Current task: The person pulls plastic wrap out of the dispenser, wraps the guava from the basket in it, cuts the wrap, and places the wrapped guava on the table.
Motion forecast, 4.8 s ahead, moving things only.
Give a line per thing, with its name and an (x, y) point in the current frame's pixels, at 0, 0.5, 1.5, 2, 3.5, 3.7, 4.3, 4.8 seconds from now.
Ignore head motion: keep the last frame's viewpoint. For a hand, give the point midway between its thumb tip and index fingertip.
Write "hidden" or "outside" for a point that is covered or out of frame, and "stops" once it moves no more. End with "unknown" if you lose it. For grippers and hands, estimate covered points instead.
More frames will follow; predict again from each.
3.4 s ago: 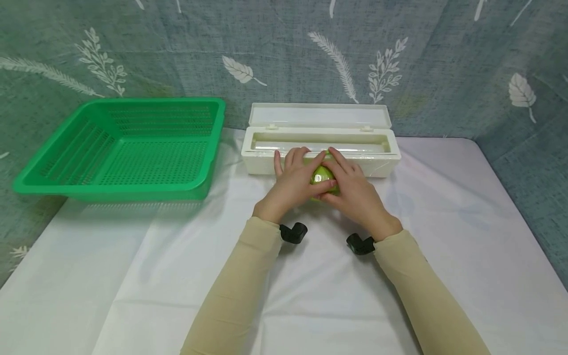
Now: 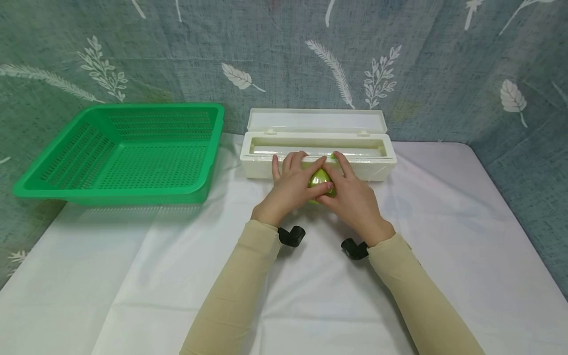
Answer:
right hand: (306, 180) (306, 181) (306, 179) (308, 180) (318, 176) stops

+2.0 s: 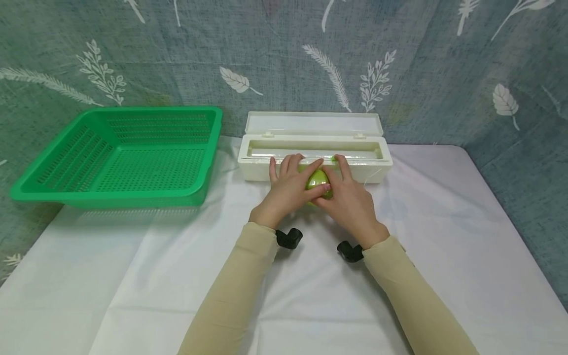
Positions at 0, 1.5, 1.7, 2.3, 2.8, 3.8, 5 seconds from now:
right hand: (305, 182) (315, 177) (316, 177) (317, 177) (319, 178) (324, 177) (336, 159)

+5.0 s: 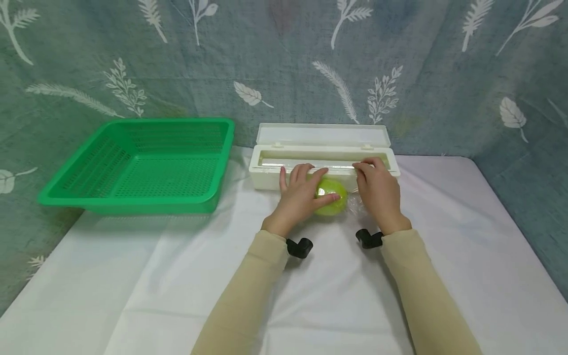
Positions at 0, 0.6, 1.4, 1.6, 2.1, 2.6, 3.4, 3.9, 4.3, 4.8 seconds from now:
green slide cutter: hidden (360, 169) (360, 168) (361, 169) (360, 168) (361, 167) (372, 167) stops
right hand: (344, 168) (344, 168) (347, 170) (348, 169) (350, 168) (352, 167) (362, 167) stops

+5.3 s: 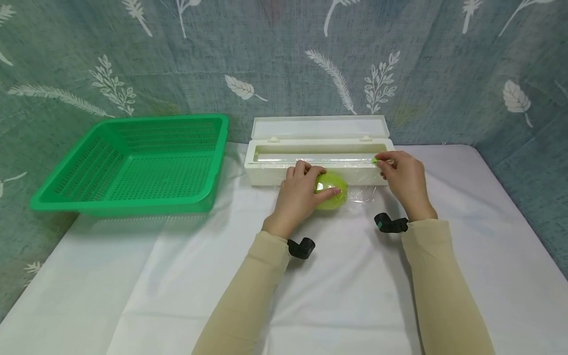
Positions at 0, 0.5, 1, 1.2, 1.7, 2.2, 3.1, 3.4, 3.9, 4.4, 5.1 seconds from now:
green slide cutter: (375, 160) (376, 160) (378, 160) (378, 161) (380, 160) (381, 160) (383, 160) (386, 160) (392, 160) stops
right hand: (365, 160) (367, 160) (368, 161) (369, 161) (369, 161) (370, 159) (373, 159) (376, 158) (382, 157) (381, 157) (371, 186)

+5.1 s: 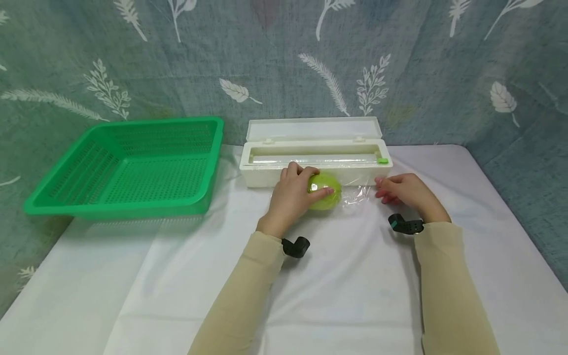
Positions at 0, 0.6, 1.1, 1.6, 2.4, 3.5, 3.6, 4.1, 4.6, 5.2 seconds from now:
green guava: (319, 191) (320, 191) (321, 191) (320, 193) (319, 194) (314, 196) (312, 196) (303, 196) (310, 195) (310, 196)
clear plastic wrap sheet: (328, 186) (328, 187) (328, 187) (329, 189) (324, 189) (315, 191) (311, 191) (301, 189) (310, 190) (311, 191)
left hand: (315, 182) (315, 183) (315, 183) (314, 186) (315, 188) (310, 192) (309, 192) (306, 187) (309, 191) (305, 187)
right hand: (365, 186) (350, 187) (347, 185) (346, 181) (331, 181) (311, 184) (305, 185) (292, 197) (300, 202) (305, 210)

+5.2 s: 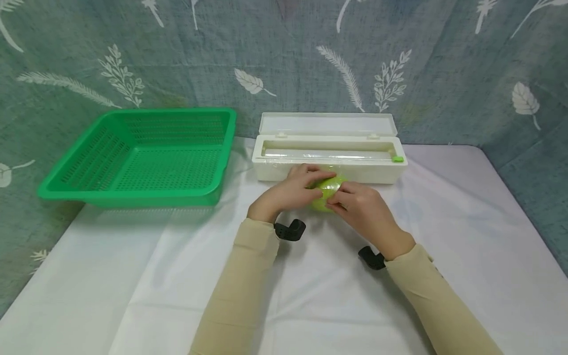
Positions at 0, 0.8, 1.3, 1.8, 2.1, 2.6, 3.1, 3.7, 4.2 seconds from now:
left hand: (319, 183) (324, 184) (324, 187) (326, 190) (310, 170) (269, 174) (277, 175) (279, 173) (280, 170)
right hand: (319, 206) (319, 210) (337, 182) (326, 188) (326, 188) (327, 188) (325, 188) (326, 191) (326, 194)

